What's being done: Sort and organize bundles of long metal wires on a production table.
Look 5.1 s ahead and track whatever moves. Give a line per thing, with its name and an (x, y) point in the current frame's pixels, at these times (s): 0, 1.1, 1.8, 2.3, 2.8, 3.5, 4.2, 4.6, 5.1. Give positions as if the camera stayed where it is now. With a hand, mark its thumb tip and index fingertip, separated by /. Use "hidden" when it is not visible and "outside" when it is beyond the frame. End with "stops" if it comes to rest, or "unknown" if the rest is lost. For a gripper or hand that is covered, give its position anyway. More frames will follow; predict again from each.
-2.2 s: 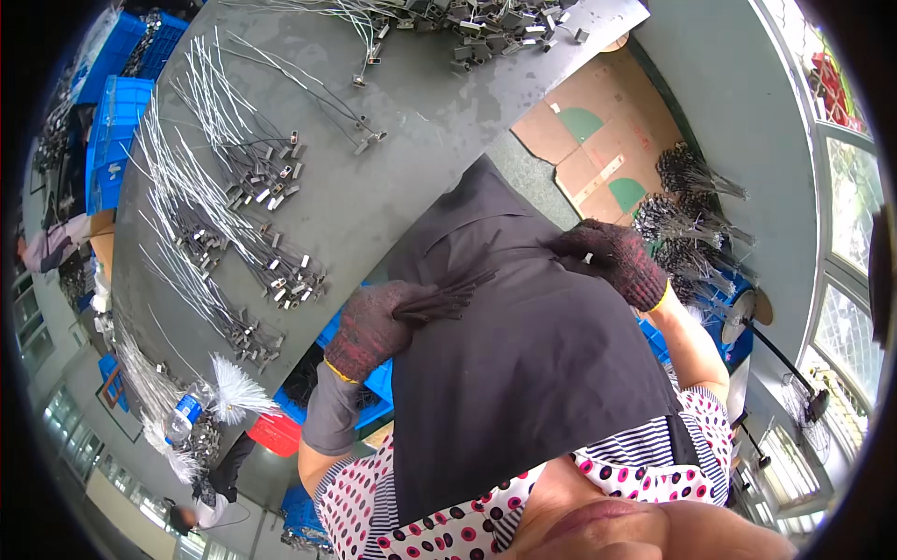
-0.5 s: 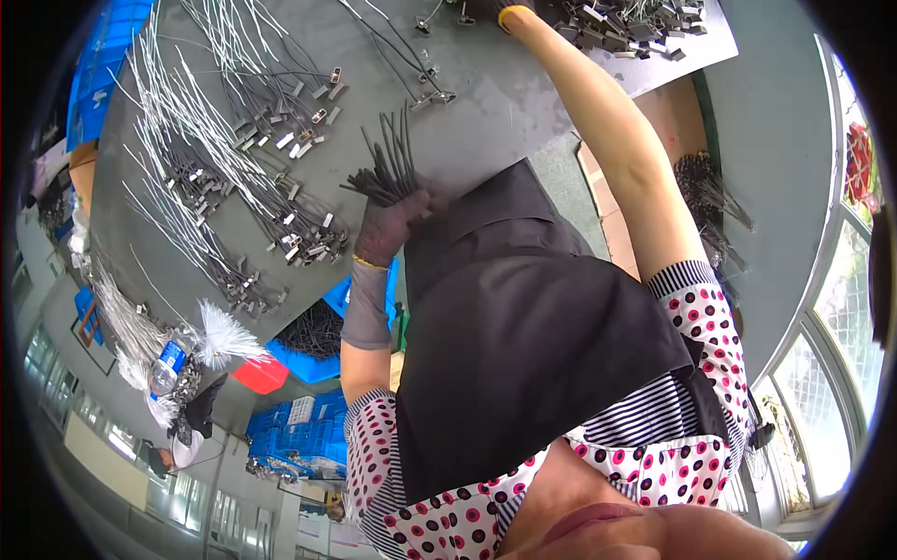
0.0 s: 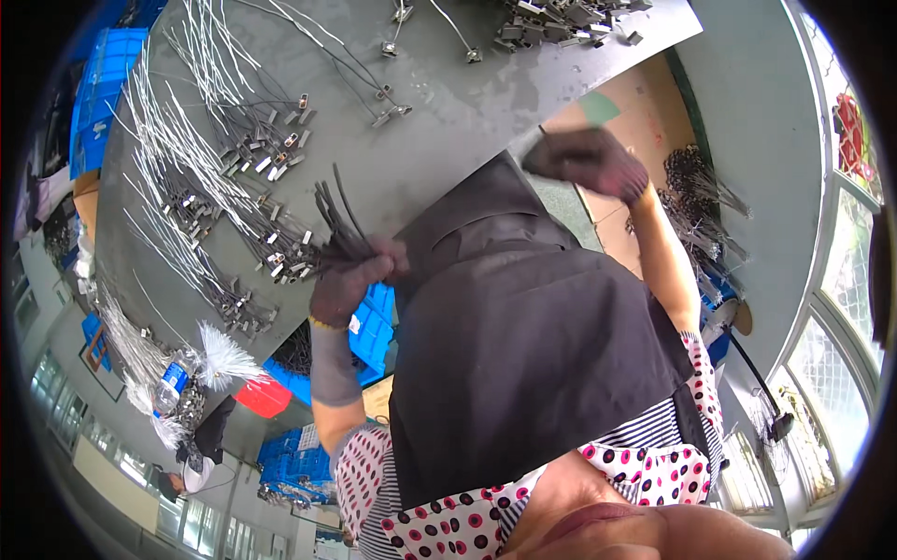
bundle of black sleeves: (343, 231) (414, 327) (404, 78) (452, 39) (369, 32) (331, 65) (376, 56) (357, 60) (385, 34)
wire with metal end clip: (448, 21) (448, 21) outside (498, 83) (489, 96) (472, 125) (312, 33) hidden hidden
wire with metal end clip: hidden hidden hidden hidden hidden hidden outside outside (482, 92)
left hand: (383, 259)/(393, 248) (430, 352)/(429, 332) (439, 83)/(447, 84) (489, 48)/(497, 53) (407, 21)/(418, 22) (368, 62)/(379, 59) (404, 65)/(407, 72) (389, 65)/(393, 75) (430, 34)/(438, 37)
right hand: (553, 171)/(538, 163) (608, 247)/(603, 242) (466, 41)/(465, 28) (561, 162)/(548, 153) (541, 156)/(534, 152) (562, 181)/(563, 182) (405, 19)/(431, 20) (460, 53)/(458, 46) (563, 212)/(556, 209)

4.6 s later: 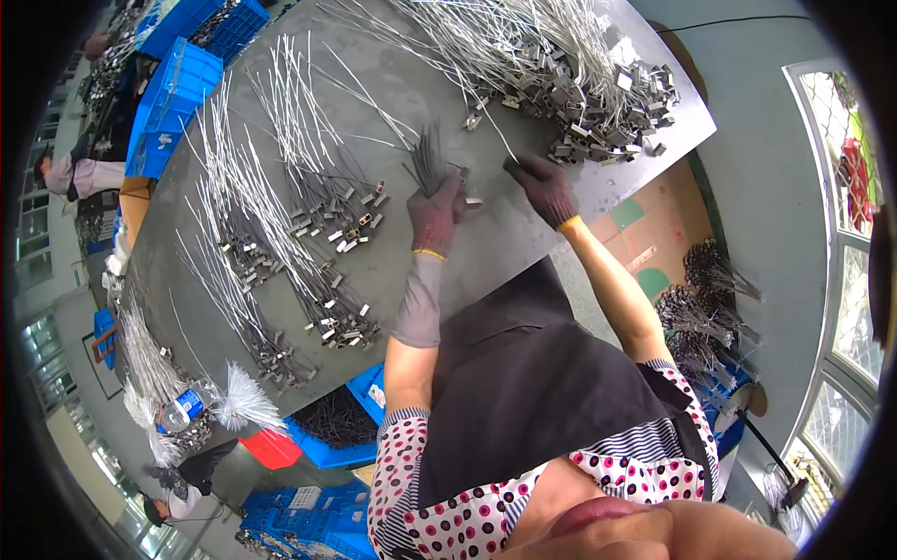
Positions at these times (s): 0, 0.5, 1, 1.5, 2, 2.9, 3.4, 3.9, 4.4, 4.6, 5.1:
bundle of black sleeves: (429, 164) (454, 144) (408, 141) (471, 159) (461, 164) (475, 142) (423, 142) (493, 171) (457, 164) (461, 175) (442, 167)
wire with metal end clip: (469, 95) (529, 204) (533, 225) (418, 95) hidden hidden hidden hidden hidden hidden hidden
wire with metal end clip: hidden hidden hidden hidden (419, 61) (531, 202) (544, 232) (452, 128) (391, 133) hidden hidden
wire with metal end clip: hidden hidden hidden hidden hidden hidden hidden hidden hidden (430, 57) (455, 100)
left hand: (457, 174)/(458, 183) (492, 149)/(497, 152) (441, 139)/(450, 140) (504, 167)/(504, 164) (468, 174)/(464, 187) (504, 152)/(513, 155) (452, 132)/(456, 132) (519, 175)/(525, 175) (484, 175)/(489, 183) (477, 200)/(475, 210) (469, 181)/(470, 192)
right hand: (514, 168)/(512, 161) (590, 312)/(584, 309) (602, 315)/(597, 309) (515, 149)/(500, 159) (457, 104)/(473, 104) (587, 302)/(582, 302) (609, 326)/(604, 323) (557, 196)/(545, 194) (466, 120)/(476, 118) (475, 107)/(483, 102) (525, 182)/(526, 174)

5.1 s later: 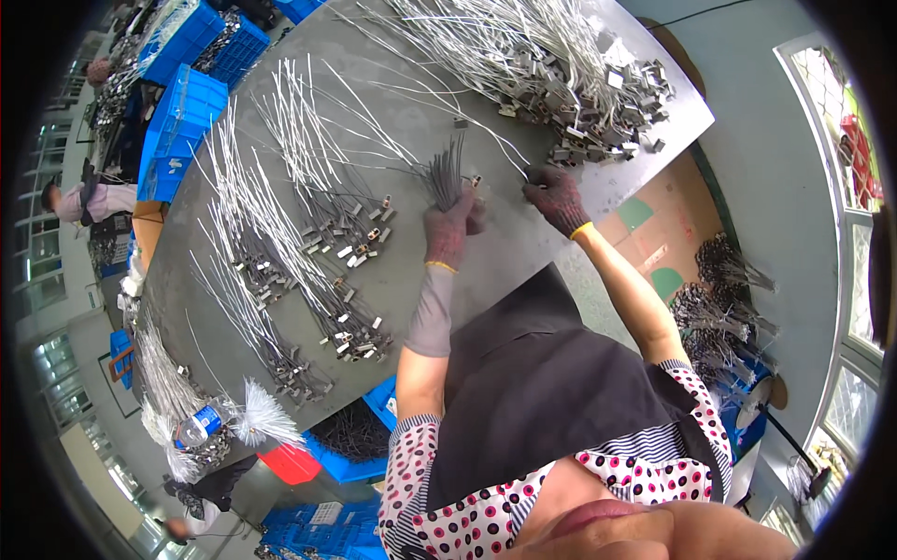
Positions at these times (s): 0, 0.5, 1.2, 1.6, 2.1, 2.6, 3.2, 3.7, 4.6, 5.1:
bundle of black sleeves: (446, 178) (454, 161) (426, 152) (481, 183) (489, 186) (444, 185) (498, 184) (487, 158) (432, 158) (435, 171)
wire with metal end clip: (455, 112) (493, 163) (565, 234) (496, 186) (418, 161) hidden hidden hidden hidden hidden
wire with metal end clip: hidden (473, 132) (473, 132) (473, 132) (473, 132) (479, 154) (514, 191) (575, 241) (573, 247) (571, 257)
left hand: (473, 190)/(475, 200) (486, 151)/(490, 150) (458, 140)/(468, 145) (508, 191)/(514, 190) (514, 194)/(514, 192) (457, 197)/(453, 214) (522, 199)/(525, 203) (513, 165)/(519, 166) (462, 151)/(464, 147) (470, 162)/(471, 158)
right hand: (529, 188)/(529, 179) (557, 246)/(555, 239) (625, 335)/(622, 331) (593, 269)/(588, 260) (515, 166)/(519, 164) (590, 185)/(594, 171) (608, 259)/(606, 251) (627, 337)/(627, 340) (634, 329)/(640, 338) (637, 331)/(643, 340)

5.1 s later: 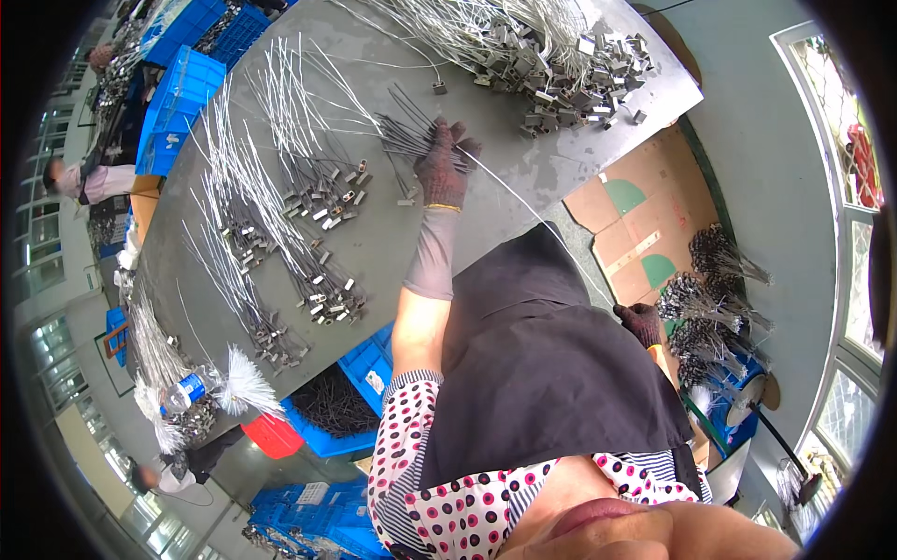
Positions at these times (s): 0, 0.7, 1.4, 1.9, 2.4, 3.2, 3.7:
bundle of black sleeves: (408, 136) (382, 155) (474, 160) (435, 138) (419, 143) (484, 168) (434, 141)
wire with metal end clip: (540, 220) (528, 225) (469, 128) (405, 99) hidden hidden hidden
wire with metal end clip: (388, 35) (388, 35) (388, 35) (388, 35) (391, 31) (482, 139) (563, 219)
left hand: (442, 127)/(444, 124) (410, 141)/(420, 142) (501, 170)/(507, 171) (460, 142)/(464, 146) (439, 145)/(442, 155) (514, 182)/(517, 184) (471, 130)/(480, 135)
right hand: (617, 308)/(624, 318) (613, 304)/(621, 314) (546, 220)/(549, 236) (510, 160)/(500, 181) (430, 101)/(444, 88) (569, 231)/(567, 240) (623, 332)/(628, 341)

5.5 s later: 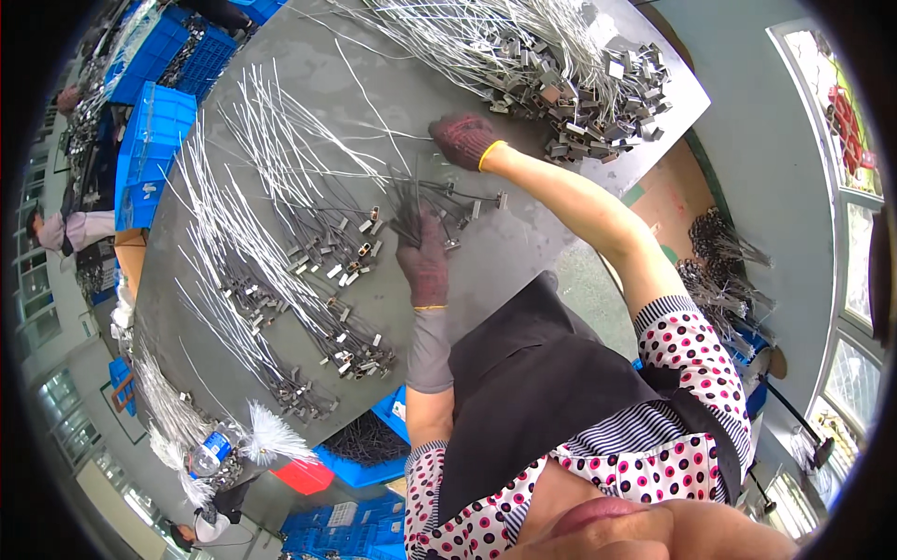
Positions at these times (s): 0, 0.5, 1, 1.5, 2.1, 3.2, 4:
bundle of black sleeves: (408, 210) (459, 201) (509, 187) (473, 187) (480, 217) (499, 177) (596, 191)
wire with metal end clip: (364, 132) (430, 96) (563, 233) (586, 268) (559, 259) hidden hidden
left hand: (428, 215)/(433, 216) (491, 213)/(494, 210) (537, 200)/(538, 197) (505, 182)/(511, 178) (512, 222)/(516, 215) (518, 191)/(513, 193) (622, 216)/(620, 213)
right hand: (445, 138)/(445, 130) (516, 167)/(510, 160) (632, 323)/(626, 315) (644, 341)/(639, 335) (626, 313)/(621, 306) (587, 163)/(600, 136) (643, 312)/(639, 299)

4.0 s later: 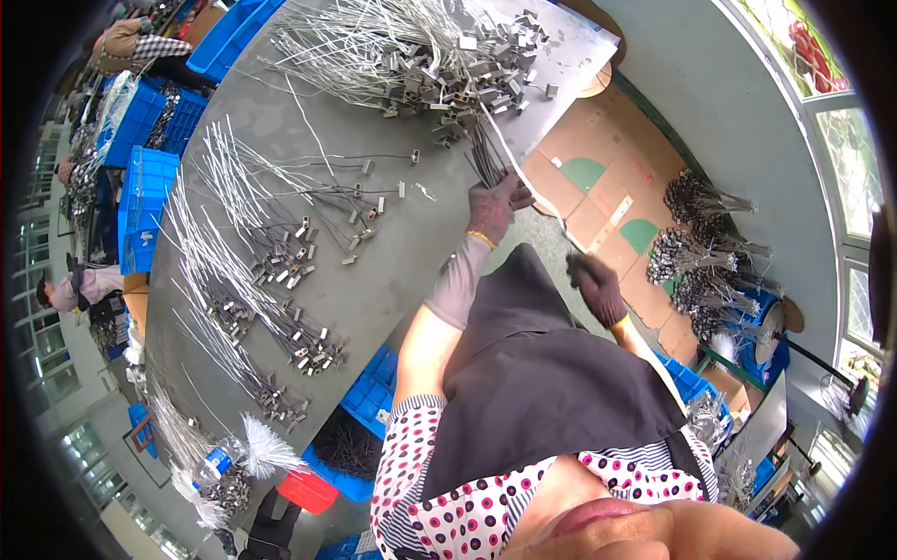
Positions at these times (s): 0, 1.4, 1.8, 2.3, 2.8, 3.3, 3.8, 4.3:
bundle of black sleeves: (486, 160) (431, 177) (407, 176) (399, 181) (497, 160) (428, 148) (378, 173) (354, 195)
wire with metal end clip: (516, 165) (353, 134) (350, 122) hidden hidden hidden hidden hidden
wire with metal end clip: hidden hidden hidden (475, 79) (535, 185) (539, 231) (510, 236) (485, 236)
left hand: (518, 176)/(520, 175) (461, 172)/(467, 179) (435, 171)/(440, 172) (422, 180)/(427, 183) (523, 169)/(528, 171) (464, 145)/(472, 142) (412, 164)/(420, 160) (376, 178)/(383, 172)
right hand: (576, 270)/(570, 258) (481, 157)/(474, 169) (432, 141)/(451, 142) (509, 113)/(503, 121) (590, 288)/(586, 285) (606, 334)/(602, 334) (600, 301)/(597, 301) (593, 301)/(589, 301)

